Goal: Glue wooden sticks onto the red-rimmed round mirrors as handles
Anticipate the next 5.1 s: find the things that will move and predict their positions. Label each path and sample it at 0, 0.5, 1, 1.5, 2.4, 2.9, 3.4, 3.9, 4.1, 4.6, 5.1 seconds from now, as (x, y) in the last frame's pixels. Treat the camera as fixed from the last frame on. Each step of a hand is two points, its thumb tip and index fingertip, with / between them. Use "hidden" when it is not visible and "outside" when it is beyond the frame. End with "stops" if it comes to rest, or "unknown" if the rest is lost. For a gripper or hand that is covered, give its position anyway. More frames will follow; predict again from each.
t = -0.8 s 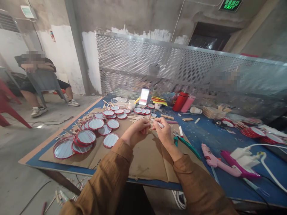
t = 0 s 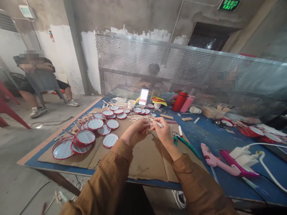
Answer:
small white glue tube: (159, 124) (159, 124) (159, 124) (160, 123) (164, 122) stops
right hand: (153, 121)/(154, 122) (153, 121)/(154, 122) (154, 121)/(154, 122) (155, 119)/(155, 121) (159, 116)/(154, 123) stops

